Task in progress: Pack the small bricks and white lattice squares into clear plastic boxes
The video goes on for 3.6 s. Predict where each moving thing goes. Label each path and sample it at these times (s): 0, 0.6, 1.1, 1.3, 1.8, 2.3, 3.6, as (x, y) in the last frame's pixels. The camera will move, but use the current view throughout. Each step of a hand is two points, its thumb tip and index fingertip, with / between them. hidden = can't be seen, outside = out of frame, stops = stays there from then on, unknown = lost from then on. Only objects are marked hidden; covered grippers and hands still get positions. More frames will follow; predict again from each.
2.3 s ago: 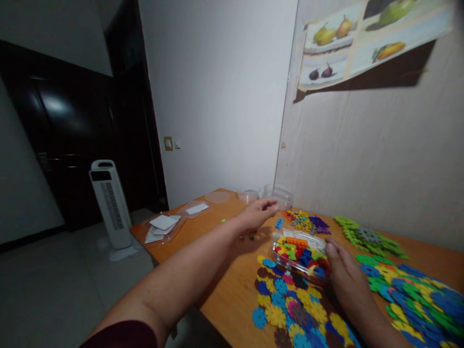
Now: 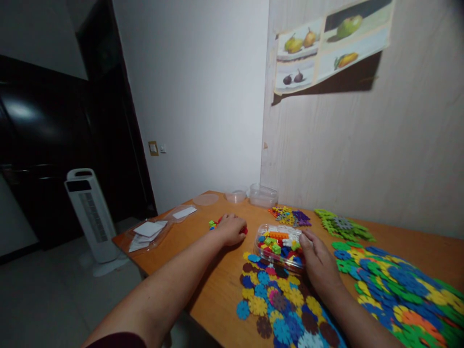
clear plastic box of bricks: (280, 246) (280, 247) (281, 247) (282, 248) (295, 250) (297, 250) (283, 248)
left hand: (245, 236)/(244, 232) (258, 214)/(259, 210) (243, 235)/(243, 237) (253, 223)/(256, 220) (296, 243)/(301, 240) (292, 243)/(293, 240) unknown
right hand: (303, 238)/(300, 233) (303, 238)/(301, 233) (306, 236)/(303, 233) (309, 236)/(303, 233) (317, 234)/(304, 232) (319, 233)/(307, 230) (311, 235)/(305, 232)

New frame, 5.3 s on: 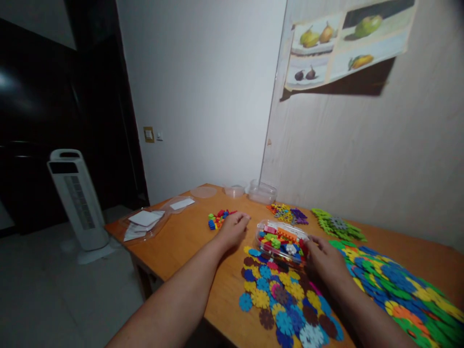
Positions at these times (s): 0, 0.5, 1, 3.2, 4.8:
clear plastic box of bricks: (282, 243) (286, 239) (282, 237) (272, 241) (272, 241)
left hand: (249, 218)/(249, 223) (261, 228)/(261, 221) (257, 225)/(258, 226) unknown
right hand: (306, 238)/(306, 237) (309, 235)/(303, 233) (304, 231)/(299, 230) (313, 239)/(307, 243) (311, 236)/(305, 242)

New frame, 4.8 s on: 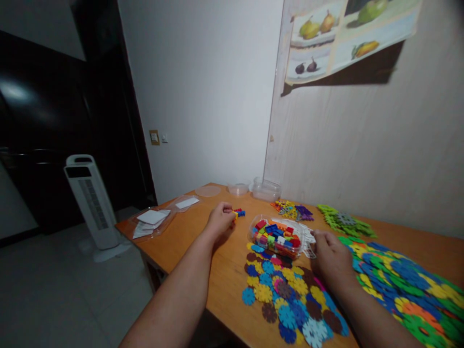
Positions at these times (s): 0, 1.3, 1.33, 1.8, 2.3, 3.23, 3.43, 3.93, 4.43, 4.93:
clear plastic box of bricks: (276, 238) (276, 238) (276, 238) (276, 238) (277, 236) (275, 235) (274, 236) (240, 228) (202, 242) (204, 248)
left hand: (236, 215)/(232, 208) (231, 212)/(231, 210) (231, 214)/(230, 213) (230, 222)/(231, 223) (256, 213)/(258, 210) (214, 209)/(217, 216) (198, 227)/(196, 229) (190, 226)/(190, 237) (185, 221)/(191, 233) (186, 226)/(193, 231)
right hand: (315, 232)/(310, 238) (312, 232)/(308, 239) (312, 232)/(308, 239) (313, 231)/(309, 240) (304, 231)/(303, 226) (287, 249)/(296, 247) (289, 250)/(293, 253) (256, 239)/(263, 241) (204, 260)/(206, 262) (208, 244)/(200, 242)

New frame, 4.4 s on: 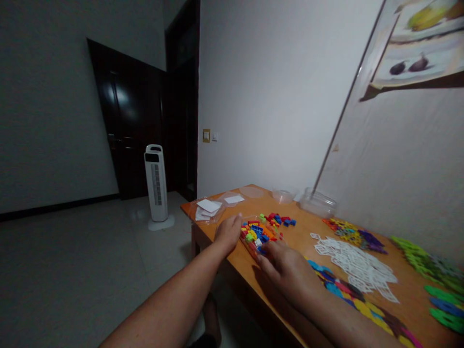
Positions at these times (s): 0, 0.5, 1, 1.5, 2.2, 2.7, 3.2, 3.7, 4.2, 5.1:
left hand: (240, 215)/(242, 227) (240, 219)/(243, 225) (239, 220)/(242, 226) (234, 212)/(241, 211) (222, 210)/(231, 208) (221, 211)/(233, 209) (220, 211)/(233, 208) (224, 210)/(234, 209) (228, 210)/(241, 216) (231, 210)/(238, 208)
right hand: (265, 257)/(264, 258) (264, 242)/(254, 238) (265, 237)/(255, 232) (290, 227)/(284, 227) (278, 224)/(282, 228) (275, 232)/(276, 232) (279, 234)/(279, 230) (277, 232)/(276, 230) (284, 237)/(290, 235) (284, 235)/(288, 236)

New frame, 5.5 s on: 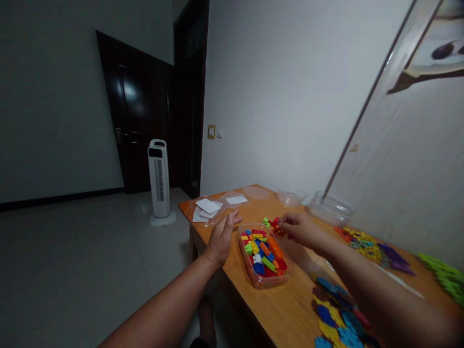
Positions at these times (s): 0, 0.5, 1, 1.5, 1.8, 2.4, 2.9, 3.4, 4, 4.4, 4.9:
right hand: (278, 227)/(281, 231) (273, 225)/(279, 233) (272, 234)/(273, 235) (271, 217)/(268, 214) (266, 227)/(265, 226) (262, 215)/(258, 215) (270, 230)/(268, 232) (275, 229)/(270, 225) (277, 222)/(272, 220) (287, 238)/(286, 238) (281, 232)/(285, 239)

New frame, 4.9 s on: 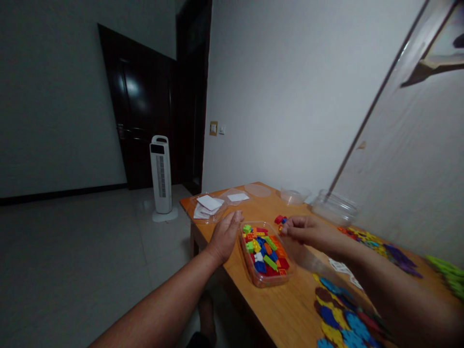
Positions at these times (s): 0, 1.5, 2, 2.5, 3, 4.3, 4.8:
right hand: (283, 230)/(287, 237) (288, 237)/(285, 233) (288, 227)/(290, 230) (282, 233)/(291, 240) (288, 232)/(290, 233) (287, 234)/(288, 235) (295, 214)/(294, 218)

